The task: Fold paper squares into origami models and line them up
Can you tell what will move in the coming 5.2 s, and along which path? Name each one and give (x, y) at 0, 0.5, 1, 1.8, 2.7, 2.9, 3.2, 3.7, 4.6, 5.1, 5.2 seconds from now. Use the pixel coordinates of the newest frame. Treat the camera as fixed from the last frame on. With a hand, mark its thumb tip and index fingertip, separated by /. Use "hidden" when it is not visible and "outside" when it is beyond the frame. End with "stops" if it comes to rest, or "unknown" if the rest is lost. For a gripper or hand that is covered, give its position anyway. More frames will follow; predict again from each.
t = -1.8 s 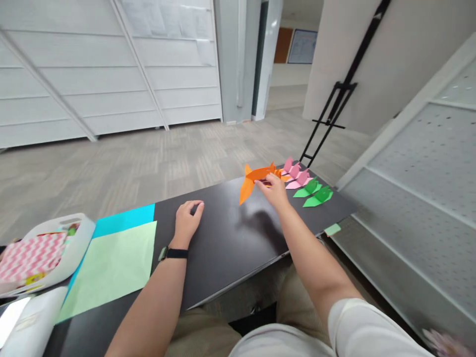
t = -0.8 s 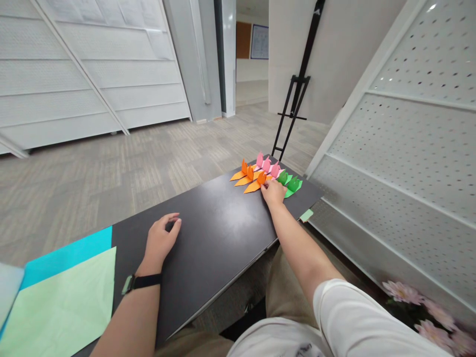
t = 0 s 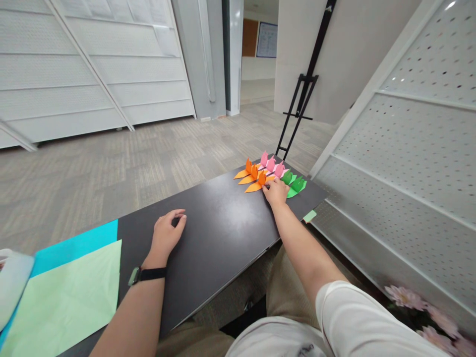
light green paper square: (67, 300) (67, 300) (67, 300) (64, 303) (59, 298) (122, 246) (193, 225) (202, 224) stops
left hand: (184, 217)/(184, 213) (182, 216)/(183, 211) (177, 216)/(180, 211) (112, 278)/(102, 272) (66, 317)/(61, 309) (117, 277)/(111, 267) (213, 241)/(211, 233) (203, 221)/(198, 210) (205, 225)/(197, 209) (194, 225)/(188, 210) (207, 232)/(199, 216)
right hand: (264, 186)/(265, 186) (260, 187)/(259, 189) (193, 195)/(194, 200) (193, 199)/(194, 191) (195, 198)/(196, 191) (196, 195)/(197, 189) (218, 178)/(217, 175) (205, 191)/(198, 187) (206, 216)/(201, 203) stops

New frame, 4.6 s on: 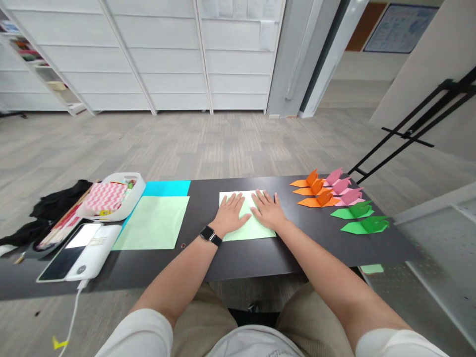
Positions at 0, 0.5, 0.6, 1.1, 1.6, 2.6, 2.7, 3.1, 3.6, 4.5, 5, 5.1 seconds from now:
light green paper square: (247, 214) (248, 214) (248, 216) (245, 215) (245, 216) (243, 203) (241, 203) (235, 199) (233, 199) (241, 200) (244, 231) (247, 230)
left hand: (251, 216)/(248, 199) (243, 211)/(241, 196) (250, 223)/(248, 205) (255, 230)/(248, 206) (227, 243)/(226, 213) (244, 231)/(244, 209) (243, 227)/(243, 209) (241, 226)/(241, 205) (237, 214)/(237, 203) (224, 212)/(224, 210) (221, 243)/(220, 241) (220, 241)/(219, 235)
right hand: (253, 208)/(252, 195) (252, 208)/(252, 195) (253, 208)/(252, 195) (256, 223)/(253, 207) unknown

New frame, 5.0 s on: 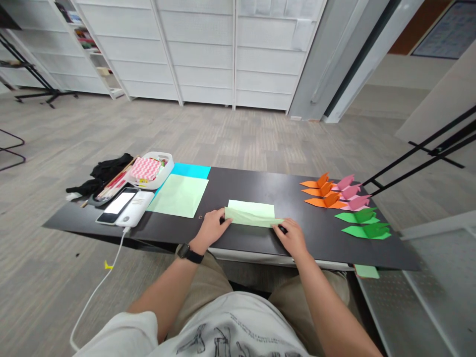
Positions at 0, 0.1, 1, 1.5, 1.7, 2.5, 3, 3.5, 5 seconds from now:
left hand: (230, 220)/(230, 218) (230, 219)/(230, 214) (252, 224)/(252, 205) (253, 223)/(252, 208) (252, 223)/(251, 208) (248, 223)/(250, 209) (250, 223)/(251, 209) (249, 223)/(251, 209) (230, 214)/(237, 205)
right hand: (274, 226)/(271, 227) (275, 224)/(273, 225) (274, 223)/(278, 207) (273, 223)/(276, 210) (274, 223)/(276, 210) (274, 222)/(275, 209) (255, 223)/(277, 205) (274, 224)/(287, 209) (266, 223)/(265, 216)

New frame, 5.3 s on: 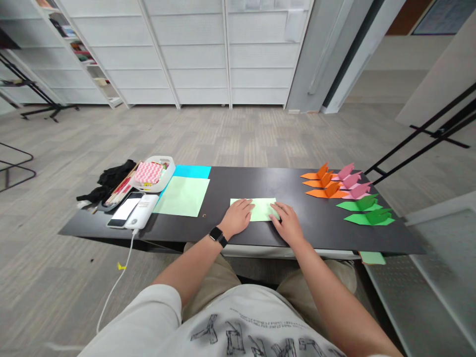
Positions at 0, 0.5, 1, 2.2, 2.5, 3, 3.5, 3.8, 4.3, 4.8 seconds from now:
left hand: (251, 213)/(256, 207) (250, 213)/(256, 206) (254, 214)/(260, 208) (251, 219)/(255, 218) (250, 220)/(252, 216) stops
right hand: (272, 215)/(270, 207) (279, 200)/(281, 197) (278, 209)/(282, 198) (274, 217)/(265, 199) (260, 221)/(257, 207) (258, 220)/(252, 210) (258, 221)/(253, 212) stops

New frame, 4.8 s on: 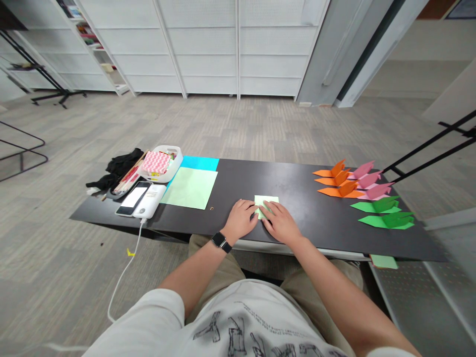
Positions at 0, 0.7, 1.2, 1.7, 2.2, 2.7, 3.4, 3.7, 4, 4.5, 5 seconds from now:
left hand: (257, 214)/(261, 208) (258, 215)/(261, 208) (259, 206)/(266, 198) (268, 215)/(273, 205) (276, 227)/(282, 219) (278, 230)/(282, 222) (274, 223)/(281, 219) (264, 213)/(271, 205) (254, 213)/(261, 202) (253, 202)/(252, 193) (254, 204)/(256, 193)
right hand: (264, 219)/(259, 207) (277, 207)/(272, 201) (276, 208)/(272, 203) (279, 216)/(273, 204) (284, 208)/(274, 203) (279, 203)/(281, 189) (279, 208)/(276, 201) stops

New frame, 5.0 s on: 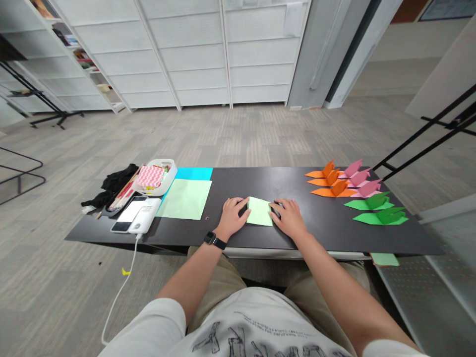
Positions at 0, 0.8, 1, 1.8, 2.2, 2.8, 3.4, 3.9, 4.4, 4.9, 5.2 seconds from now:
light green paper square: (259, 211) (248, 206) (240, 204) (263, 210) (248, 209) (252, 207) (253, 205) (254, 207) stops
left hand: (248, 210)/(250, 200) (238, 202)/(236, 189) (235, 196)/(231, 185) (265, 204)/(266, 192) (227, 193)/(228, 184) (256, 221)/(254, 214) (257, 216)/(258, 215) (259, 219)/(260, 218) stops
right hand: (272, 213)/(269, 205) (271, 212)/(270, 202) (271, 212)/(270, 202) (274, 215)/(270, 205) (274, 214)/(270, 215) (278, 212)/(273, 210) (276, 203)/(273, 203) (276, 202)/(273, 200) stops

